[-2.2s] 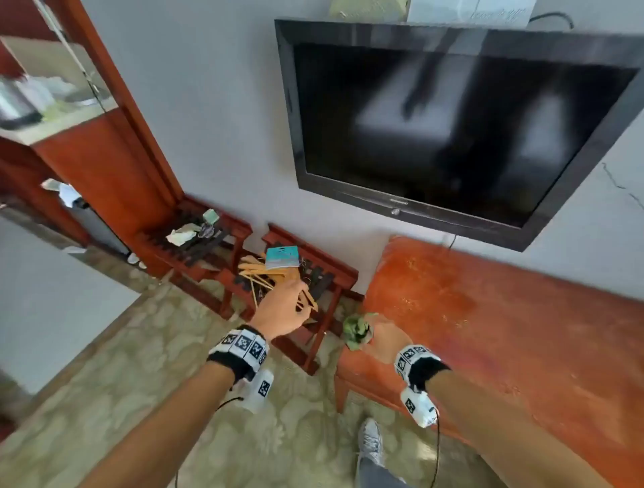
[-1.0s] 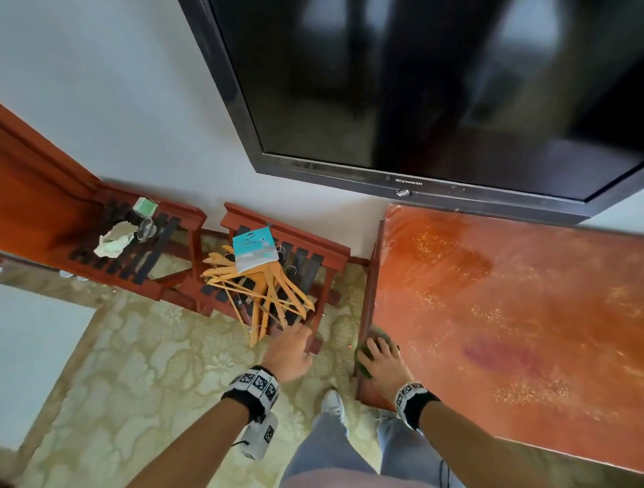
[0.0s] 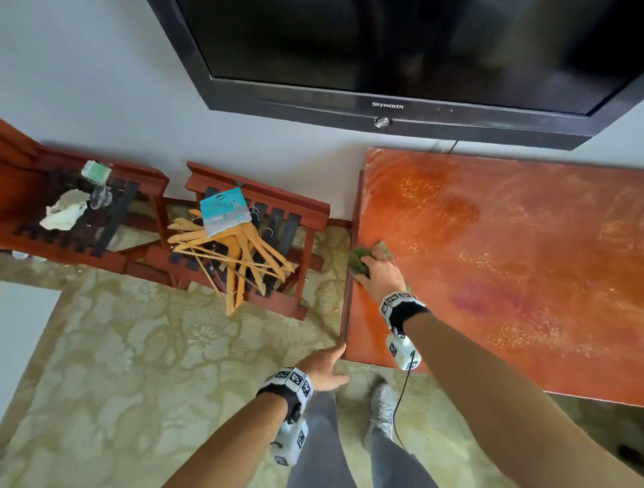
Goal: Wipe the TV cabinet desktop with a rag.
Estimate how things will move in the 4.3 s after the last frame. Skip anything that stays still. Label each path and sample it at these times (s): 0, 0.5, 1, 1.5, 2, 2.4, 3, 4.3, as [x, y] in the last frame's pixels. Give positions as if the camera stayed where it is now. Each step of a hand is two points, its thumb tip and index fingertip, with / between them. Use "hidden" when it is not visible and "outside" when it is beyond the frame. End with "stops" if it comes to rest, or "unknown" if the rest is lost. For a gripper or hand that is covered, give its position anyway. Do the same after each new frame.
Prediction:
green rag: [365, 260] [369, 342] [370, 350] [377, 295] [390, 343] [406, 357] [407, 362] [445, 341]
left hand: [347, 375]/[344, 338] [326, 375]/[330, 346] [340, 353]/[348, 327] [339, 355]/[346, 335] [344, 356]/[345, 331] [355, 365]/[363, 329] [375, 369]/[372, 332] [407, 373]/[394, 319]
right hand: [359, 276]/[363, 266] [372, 375]/[358, 360] [383, 370]/[363, 360] [376, 302]/[360, 283] [390, 367]/[364, 350] [411, 383]/[385, 366] [422, 371]/[408, 347] [442, 360]/[443, 330]

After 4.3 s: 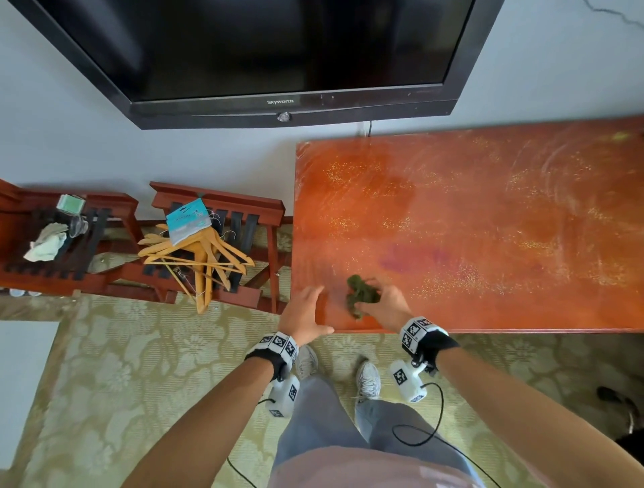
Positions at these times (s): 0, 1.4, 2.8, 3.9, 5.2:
green rag: [360, 295] [329, 251] [316, 251] [300, 242] hidden
left hand: [334, 328]/[321, 285] [301, 280]/[297, 242] [287, 255]/[280, 243] [280, 265]/[283, 263] [302, 244]/[290, 230]
right hand: [358, 311]/[360, 286] [341, 270]/[324, 257] [334, 264]/[311, 261] [317, 259]/[295, 255] [312, 145]/[309, 144]

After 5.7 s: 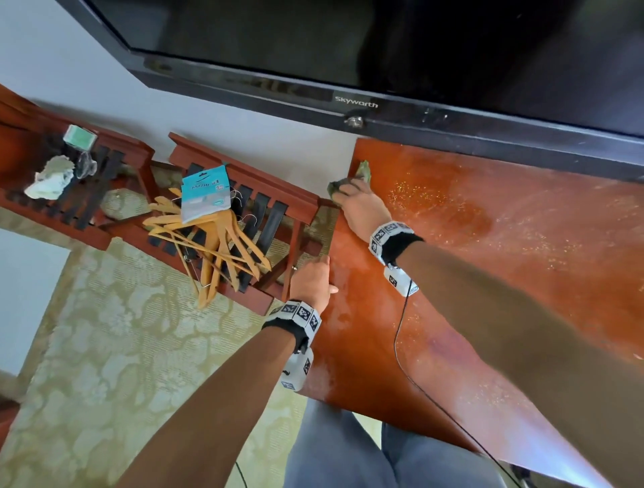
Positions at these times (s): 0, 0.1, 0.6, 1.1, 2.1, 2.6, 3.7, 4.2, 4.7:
green rag: [350, 181] [348, 198] [379, 169] [408, 159] [366, 295] [425, 185] [365, 322] [408, 240] [389, 293]
left hand: [333, 287]/[324, 261] [335, 288]/[323, 262] [335, 303]/[330, 235] [335, 304]/[329, 233] [341, 302]/[352, 228] [340, 299]/[352, 228] [335, 322]/[353, 252] [329, 369]/[338, 302] [329, 385]/[335, 312]
right hand: [352, 210]/[336, 197] [352, 231]/[335, 214] [379, 200]/[366, 177] [402, 189]/[394, 165] [383, 333]/[360, 315] [426, 212]/[412, 192] [380, 356]/[355, 336] [414, 266]/[397, 252] [399, 324]/[378, 306]

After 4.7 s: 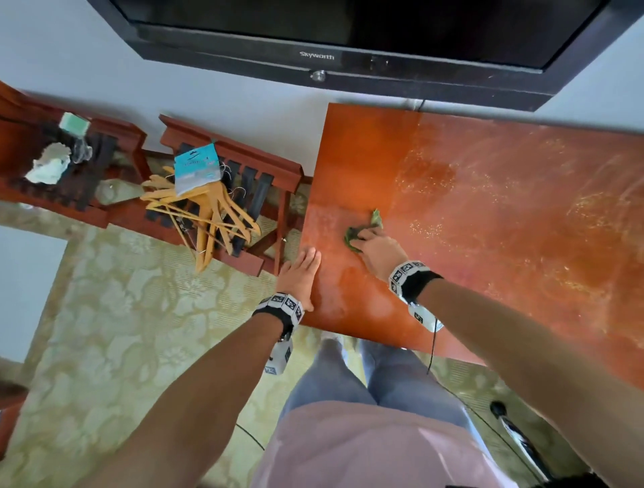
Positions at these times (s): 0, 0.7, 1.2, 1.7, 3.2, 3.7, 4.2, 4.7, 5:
green rag: [361, 231] [355, 318] [394, 310] [384, 314] [378, 296] [390, 249] [380, 268] [395, 233] [383, 261]
left hand: [314, 311]/[316, 250] [319, 323]/[334, 267] [312, 312]/[336, 266] [342, 329]/[336, 268] [325, 304]/[339, 264] [343, 284]/[359, 221] [335, 282]/[360, 220] [338, 280]/[360, 218] [349, 270]/[360, 203]
right hand: [371, 257]/[352, 243] [369, 344]/[348, 333] [410, 341]/[385, 327] [405, 342]/[378, 331] [403, 316]/[374, 314] [384, 281]/[378, 264] [396, 295]/[370, 280] [395, 261]/[381, 239] [393, 290]/[370, 277]

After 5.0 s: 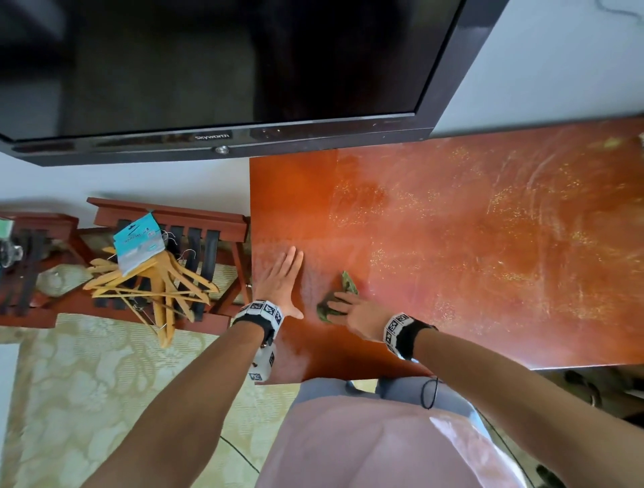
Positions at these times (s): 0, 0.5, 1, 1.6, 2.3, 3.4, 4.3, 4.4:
green rag: [336, 299] [345, 218] [339, 247] [343, 157] [351, 167] [338, 302] [361, 291] [365, 312]
left hand: [304, 318]/[298, 251] [313, 294]/[307, 233] [312, 296]/[306, 234] [312, 295]/[306, 235] [314, 294]/[307, 235] [313, 296]/[307, 234] [339, 376]/[314, 319] [341, 382]/[316, 324]
right hand: [352, 325]/[328, 317] [359, 244]/[336, 234] [353, 272]/[329, 262] [345, 168]/[333, 160] [358, 184]/[335, 168] [355, 328]/[328, 320] [385, 320]/[363, 312] [392, 341]/[377, 338]

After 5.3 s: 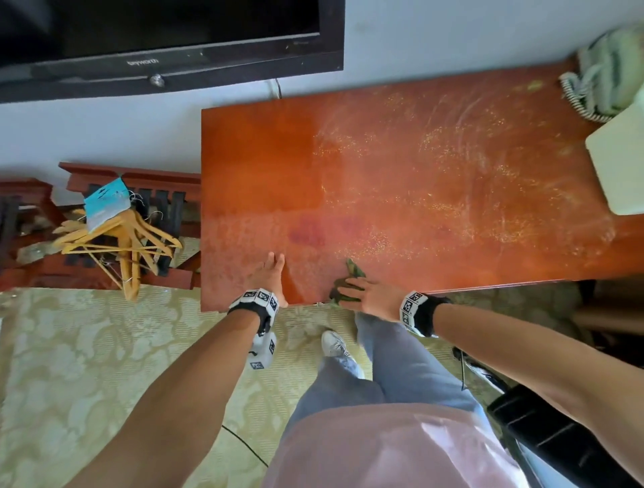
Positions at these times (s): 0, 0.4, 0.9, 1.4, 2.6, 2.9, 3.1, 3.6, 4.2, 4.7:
green rag: [347, 284] [342, 273] [324, 201] [330, 259] [320, 205] [319, 166] [322, 127] [322, 168] [333, 121] [357, 85]
left hand: [284, 304]/[280, 252] [303, 294]/[295, 240] [308, 289]/[294, 239] [297, 269]/[295, 236] [305, 236]/[289, 181] [307, 239]/[293, 183] [306, 238]/[292, 182] [312, 230]/[292, 177] [315, 228]/[298, 167] [314, 228]/[297, 167]
right hand: [367, 303]/[338, 298] [370, 281]/[338, 292] [346, 213]/[316, 212] [353, 269]/[328, 276] [341, 226]/[308, 218] [338, 184]/[310, 177] [331, 141]/[310, 135] [342, 189]/[311, 177] [345, 140]/[321, 128] [350, 99]/[343, 94]

